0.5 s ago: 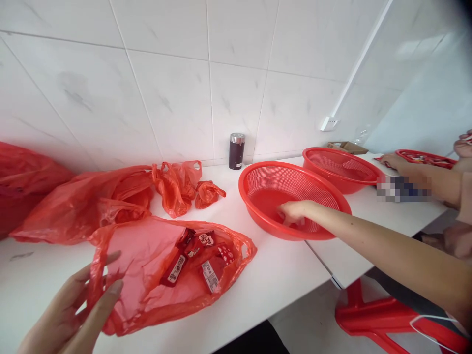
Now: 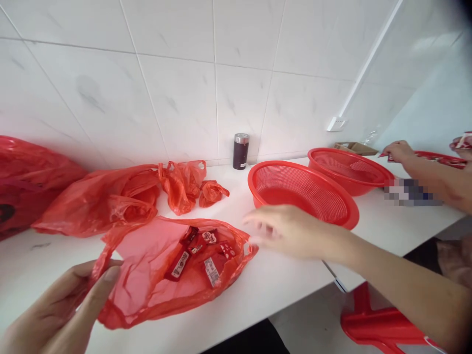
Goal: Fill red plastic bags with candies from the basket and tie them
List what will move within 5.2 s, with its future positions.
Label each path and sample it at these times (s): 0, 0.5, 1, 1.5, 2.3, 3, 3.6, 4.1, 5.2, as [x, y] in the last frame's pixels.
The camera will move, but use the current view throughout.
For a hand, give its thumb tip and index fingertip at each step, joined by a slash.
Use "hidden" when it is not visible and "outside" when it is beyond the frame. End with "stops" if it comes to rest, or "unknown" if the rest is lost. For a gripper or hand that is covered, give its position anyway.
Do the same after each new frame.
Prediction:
red plastic bag: [184, 266] [194, 268] [216, 261] [207, 252] [206, 242] [203, 244] [209, 242] [209, 238] [203, 245]
right hand: [252, 241]/[245, 227] [267, 159]/[258, 165] [268, 135]/[263, 138] [189, 165]/[182, 150] [204, 196]/[193, 194] [233, 210]/[238, 220] [225, 215]/[228, 215] [228, 213]/[232, 212] [228, 212]/[230, 214]

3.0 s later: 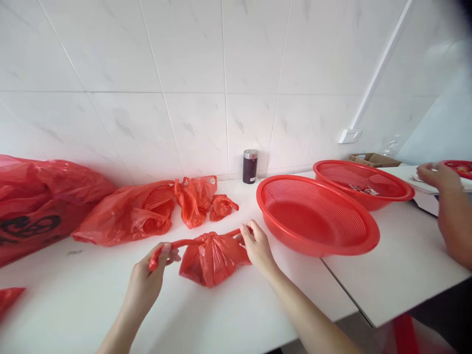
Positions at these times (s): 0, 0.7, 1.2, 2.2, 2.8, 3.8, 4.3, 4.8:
red plastic bag: [212, 259] [218, 258] [219, 253] [212, 260] [212, 271] hidden hidden hidden
left hand: [169, 245]/[176, 256] [200, 233]/[201, 234] [203, 236]/[201, 237] [167, 245]/[167, 251] [211, 252]/[208, 247] unknown
right hand: [241, 226]/[247, 236] [234, 230]/[238, 230] [238, 228]/[241, 227] [238, 227]/[239, 229] [246, 223]/[249, 224] [239, 229]/[240, 226] [319, 219]/[315, 215] [360, 192]/[369, 191]

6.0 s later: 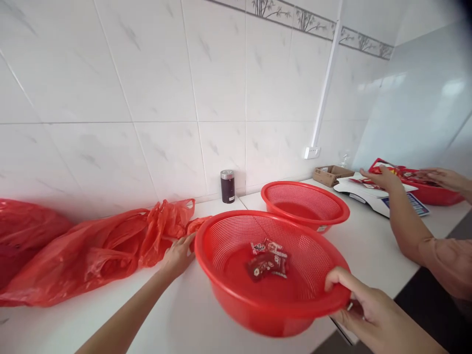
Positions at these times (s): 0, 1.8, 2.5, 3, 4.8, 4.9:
red plastic bag: [193, 230] [178, 297] [205, 297] [206, 296] [238, 327] [238, 327]
red plastic basket: [271, 270] [254, 229] stops
handful of red wrapped candies: [264, 260] [264, 260] [264, 260] [264, 260] [274, 240] [274, 230]
left hand: [199, 246]/[198, 238] [131, 281]/[127, 269] [188, 277]/[190, 286] unknown
right hand: [327, 306]/[329, 303] [250, 311]/[241, 321] [271, 286]/[249, 289] [261, 311]/[244, 276] [284, 251]/[275, 244] [282, 240]/[274, 234]

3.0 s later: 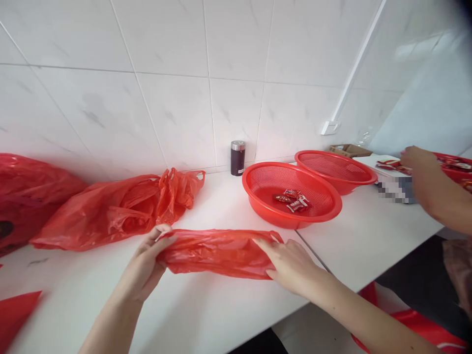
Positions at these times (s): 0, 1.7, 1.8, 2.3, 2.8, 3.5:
red plastic bag: [220, 253] [255, 272] [254, 272] [250, 287] [248, 278] [248, 280]
handful of red wrapped candies: [288, 198] [284, 209] [285, 201] [234, 256] [231, 264] [231, 264]
right hand: [272, 266]/[255, 238] [294, 219]/[285, 213] [293, 209]/[285, 204] [249, 270]/[230, 262] [281, 226]/[273, 208] [272, 228]/[267, 225]

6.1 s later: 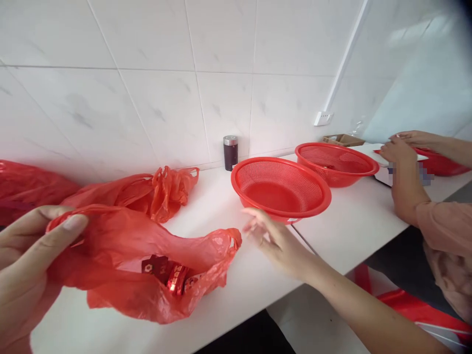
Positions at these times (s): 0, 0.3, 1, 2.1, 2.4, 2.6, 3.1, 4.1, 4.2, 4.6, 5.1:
red plastic bag: hidden [125, 278] [183, 223] [164, 244] [163, 226] [160, 226] [182, 241] [194, 254] [190, 263] [184, 250] [201, 254]
right hand: [248, 233]/[242, 212] [209, 241]/[201, 227] [244, 132]/[238, 122] [210, 239]/[208, 220] [203, 225]/[197, 229] [203, 225]/[201, 226] [214, 199]/[207, 177] [182, 174]/[170, 159] [191, 186]/[181, 175] [189, 196]/[183, 189] [197, 206]/[194, 214]

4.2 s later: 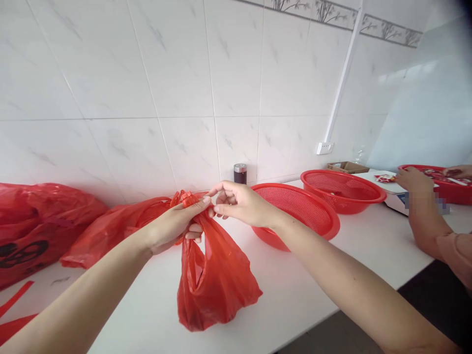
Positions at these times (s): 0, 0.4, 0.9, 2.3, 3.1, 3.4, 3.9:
red plastic bag: [214, 275] [210, 262] [219, 271] [227, 269] [233, 277] [233, 273] [225, 273]
left hand: [213, 197]/[215, 218] [211, 234]/[212, 239] [204, 229]/[224, 219] [184, 249]/[190, 257] [205, 253]/[209, 254] [202, 248]/[206, 250] [182, 234]/[182, 247]
right hand: [215, 208]/[208, 199] [216, 216]/[212, 210] [218, 226]/[214, 232] [264, 244]/[258, 252] [259, 263]/[258, 270] [261, 257]/[257, 265] [270, 267]/[266, 275]

